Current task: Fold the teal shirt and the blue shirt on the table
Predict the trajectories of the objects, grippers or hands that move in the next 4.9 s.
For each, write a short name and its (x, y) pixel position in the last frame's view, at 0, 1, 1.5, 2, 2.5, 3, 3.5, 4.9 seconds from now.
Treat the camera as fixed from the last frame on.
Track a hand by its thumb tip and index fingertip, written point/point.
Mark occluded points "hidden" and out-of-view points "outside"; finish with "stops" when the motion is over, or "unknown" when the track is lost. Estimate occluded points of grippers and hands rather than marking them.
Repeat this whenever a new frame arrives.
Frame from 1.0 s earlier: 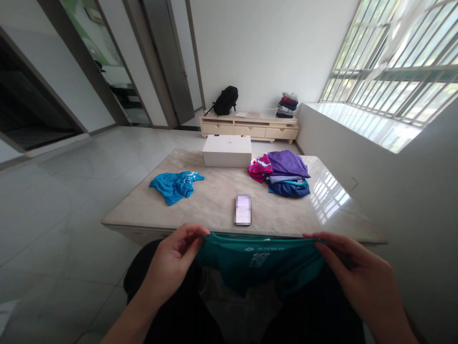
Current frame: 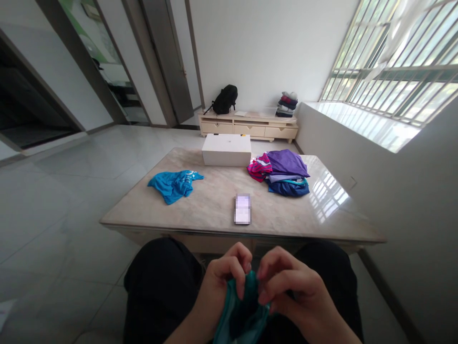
teal shirt: (243, 313) (245, 315) (256, 287) (257, 276) (259, 317) (264, 273) (264, 247) (235, 293)
left hand: (264, 289)/(243, 306) (265, 289)/(260, 262) (250, 293)/(250, 264) (229, 260)/(230, 258) (230, 299)/(236, 289) (245, 221)/(246, 215) (243, 213)/(244, 203) (246, 252)/(246, 255)
right hand: (262, 304)/(259, 306) (252, 291)/(256, 291) (267, 267)/(268, 271) (271, 261)/(268, 251) (284, 296)/(279, 293) (289, 228)/(283, 223) (291, 224)/(280, 217) (251, 295)/(250, 289)

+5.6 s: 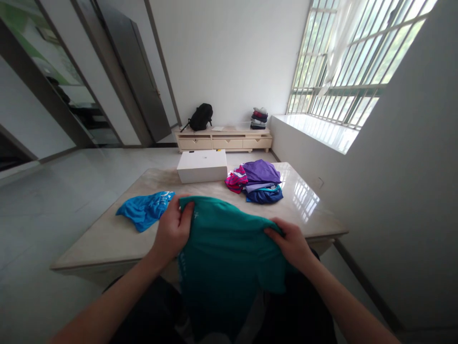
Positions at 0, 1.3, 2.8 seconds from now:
teal shirt: (223, 263) (269, 169) (263, 204)
left hand: (192, 202)/(193, 200) (244, 52)/(244, 62) (242, 182)/(244, 182)
right hand: (264, 229)/(261, 230) (307, 89)/(305, 93) (282, 193)/(279, 196)

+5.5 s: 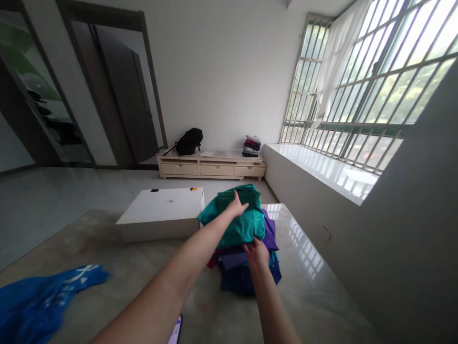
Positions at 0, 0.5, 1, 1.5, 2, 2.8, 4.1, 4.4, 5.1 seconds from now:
teal shirt: (240, 220) (244, 223) (241, 229) (244, 233) (243, 241) stops
blue shirt: (39, 306) (39, 306) (39, 306) (39, 306) (23, 325) (31, 339) outside outside outside
left hand: (248, 203)/(244, 196) (241, 250)/(241, 234) (242, 260)/(239, 255) (216, 232)/(212, 224) (72, 310)/(77, 292) outside outside outside outside
right hand: (256, 229)/(253, 229) (265, 241)/(264, 242) (269, 243)/(269, 245) (268, 253)/(271, 254) (260, 229)/(263, 220) outside outside unknown

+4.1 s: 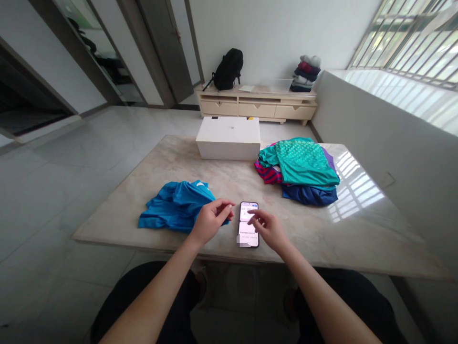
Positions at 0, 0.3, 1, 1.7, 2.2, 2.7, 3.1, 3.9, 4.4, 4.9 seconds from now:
blue shirt: (180, 205) (181, 225) (186, 227) (190, 239) (204, 245) (209, 243) (213, 247) (204, 325) hidden outside
left hand: (233, 207)/(236, 207) (241, 233)/(248, 233) (208, 207)/(208, 203) (228, 232)/(237, 214) (210, 225)/(225, 217) (189, 221)/(203, 205) (185, 219)/(196, 201) (188, 272)/(206, 261) (209, 279)/(208, 278) (227, 271)/(225, 260)

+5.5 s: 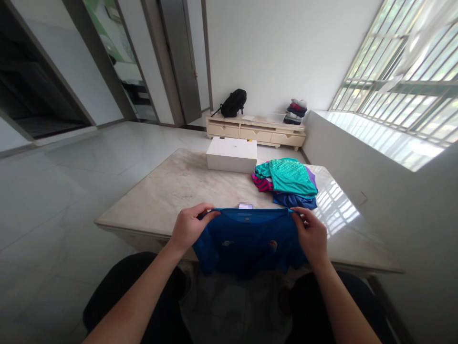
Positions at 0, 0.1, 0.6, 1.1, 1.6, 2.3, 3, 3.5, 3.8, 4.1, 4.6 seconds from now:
blue shirt: (249, 244) (248, 242) (242, 248) (240, 243) (245, 243) (239, 247) (233, 263) (233, 270) (235, 270) (235, 277) (241, 272)
left hand: (219, 212)/(215, 213) (219, 212)/(214, 213) (224, 210)/(224, 220) (207, 209)/(203, 215) (217, 210)/(212, 216) (220, 215)/(216, 223) (245, 231)/(241, 235) (245, 252)/(239, 245) (245, 245)/(243, 244) (246, 257)/(250, 256) (244, 250)/(247, 251)
right hand: (293, 212)/(291, 210) (293, 212)/(291, 210) (279, 215)/(283, 217) (290, 209)/(293, 199) (288, 211)/(290, 203) (272, 223)/(274, 227) (241, 232)/(246, 235) (248, 250)/(239, 247) (254, 246)/(244, 244) (248, 264)/(244, 236) (256, 250)/(254, 251)

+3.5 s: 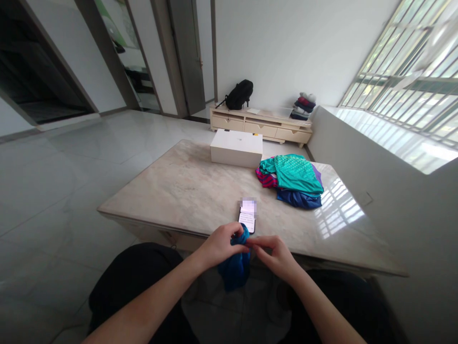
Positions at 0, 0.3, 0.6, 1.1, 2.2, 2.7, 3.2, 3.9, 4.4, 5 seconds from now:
blue shirt: (236, 266) (238, 265) (238, 272) (244, 268) (248, 261) (250, 263) (254, 255) (269, 255) (289, 234) (373, 105)
left hand: (249, 248)/(242, 241) (249, 241)/(246, 240) (249, 253)/(254, 253) (247, 245)/(250, 247) (238, 238)/(245, 240) (251, 252)/(251, 243) (233, 235)/(238, 240) (234, 236)/(235, 232) (271, 173)/(265, 171) (350, 65)/(324, 72)
right hand: (252, 246)/(243, 243) (258, 243)/(248, 240) (252, 260)/(249, 232) (259, 246)/(258, 248) (265, 244)/(260, 242) (267, 242)/(263, 241) (280, 238)/(279, 238) (315, 222)/(308, 217) (354, 160)/(356, 163) outside

